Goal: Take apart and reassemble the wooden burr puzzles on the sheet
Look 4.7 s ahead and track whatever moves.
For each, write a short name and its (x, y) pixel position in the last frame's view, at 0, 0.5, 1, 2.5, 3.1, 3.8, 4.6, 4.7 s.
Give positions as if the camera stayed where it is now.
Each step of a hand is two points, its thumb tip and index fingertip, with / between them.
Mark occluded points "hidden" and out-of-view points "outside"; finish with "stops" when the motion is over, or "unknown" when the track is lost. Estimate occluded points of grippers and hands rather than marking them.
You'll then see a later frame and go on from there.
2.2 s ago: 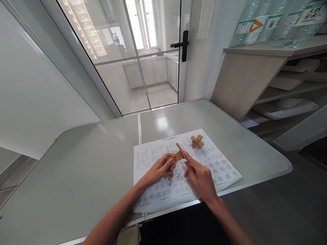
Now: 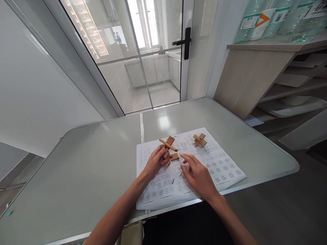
dark wooden cross puzzle: (169, 144) (169, 144) (168, 144) (178, 155) (178, 156) (177, 155) (182, 155) (181, 155)
flat notched wooden slat: (174, 157) (173, 158) (195, 165) (178, 161) (178, 162) (175, 160) hidden hidden
left hand: (167, 148)/(167, 153) (166, 147)/(167, 152) (167, 148)/(169, 150) (174, 155)/(174, 163) (175, 157)/(179, 162) (172, 154)/(175, 163) (178, 160)/(178, 165) (178, 160)/(176, 168)
right hand: (183, 166)/(179, 153) (175, 160)/(172, 159) (191, 151)/(190, 154) (185, 168)/(176, 160) (185, 168)/(181, 159) (185, 165)/(182, 163) (189, 159)/(187, 160) (190, 160)/(188, 160)

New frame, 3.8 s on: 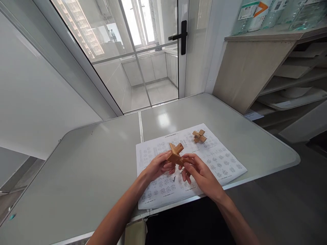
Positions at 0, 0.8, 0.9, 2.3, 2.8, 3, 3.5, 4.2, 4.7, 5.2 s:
dark wooden cross puzzle: (176, 153) (181, 153) (181, 153) (180, 159) (186, 154) (194, 149) (204, 146) stops
left hand: (171, 152)/(175, 161) (178, 157)/(178, 163) (178, 158)/(176, 166) (176, 161)/(176, 166) (171, 151)/(173, 156) (170, 150)/(172, 153) (171, 150)/(172, 154) (173, 159)/(172, 154) (173, 160)/(173, 153) (171, 157)/(171, 151)
right hand: (185, 162)/(182, 160) (189, 157)/(187, 157) (189, 157)/(188, 158) (185, 164)/(183, 169) (189, 160)/(188, 169) (197, 155)/(195, 161) (199, 155)/(197, 159) (182, 167)/(183, 174) stops

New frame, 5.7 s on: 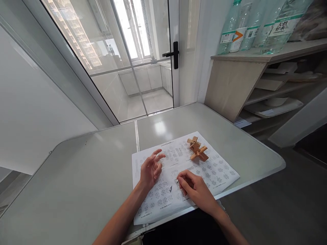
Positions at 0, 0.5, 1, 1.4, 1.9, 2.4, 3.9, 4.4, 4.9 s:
light wooden block burr puzzle: (194, 143) (194, 143) (194, 143) (194, 143) (194, 143) (192, 145) (157, 154) (162, 159) (169, 164)
left hand: (156, 156)/(161, 151) (149, 153)/(157, 149) (139, 150)/(146, 146) (133, 149)/(139, 144) (131, 149)/(136, 144) (130, 148)/(136, 143) (153, 153)/(163, 152) (159, 161)/(170, 155) (172, 172)/(174, 160)
right hand: (178, 178)/(179, 184) (177, 178)/(178, 184) (175, 179)/(177, 185) (182, 173)/(181, 178) (202, 143)/(200, 144) (192, 140)/(197, 141) (162, 155)/(165, 152) (165, 163)/(163, 171) (170, 169)/(170, 175)

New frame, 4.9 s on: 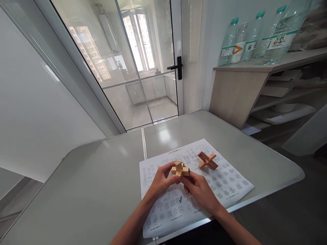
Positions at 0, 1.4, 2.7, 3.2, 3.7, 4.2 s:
light wooden block burr puzzle: (180, 170) (188, 173) (179, 168) (183, 174) stops
left hand: (183, 179)/(183, 167) (183, 172)/(185, 165) (188, 181)/(182, 161) (192, 191)/(188, 168) (188, 191)/(189, 169) (187, 183)/(184, 164)
right hand: (179, 176)/(179, 183) (188, 176)/(188, 174) (186, 177)/(185, 173) (186, 177)/(184, 180) stops

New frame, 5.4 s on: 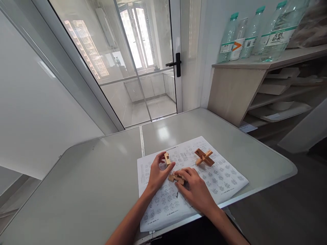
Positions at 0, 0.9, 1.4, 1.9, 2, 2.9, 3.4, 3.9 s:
light wooden block burr puzzle: (174, 173) (178, 176) (178, 173) (175, 172) (173, 171) (141, 163) (143, 161) (143, 161)
left hand: (174, 163)/(167, 153) (186, 187)/(181, 163) (183, 180)/(182, 165) (181, 176)/(181, 165) (180, 175)/(181, 165) (157, 158)/(155, 153) (173, 171)/(172, 172) (172, 171)/(172, 173)
right hand: (178, 182)/(174, 175) (185, 172)/(182, 168) (185, 174)/(181, 171) (183, 176)/(179, 171) (183, 176)/(179, 171) (183, 177)/(179, 174) (184, 175)/(181, 168) (193, 169)/(201, 156)

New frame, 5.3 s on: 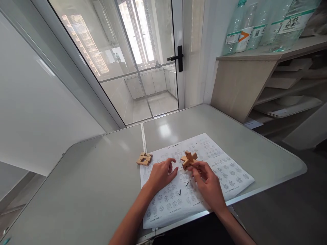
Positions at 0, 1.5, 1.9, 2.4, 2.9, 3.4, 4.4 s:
dark wooden cross puzzle: (189, 161) (180, 173) stops
left hand: (176, 169)/(175, 164) (188, 189)/(183, 162) (188, 189)/(183, 163) (189, 189)/(184, 163) (187, 189)/(183, 161) (190, 192)/(183, 162) (187, 189)/(185, 160)
right hand: (194, 168)/(193, 165) (188, 170)/(186, 169) (189, 169)/(186, 169) (190, 170)/(187, 169) (188, 170)/(186, 170) (189, 171)/(186, 171) (187, 175)/(185, 174)

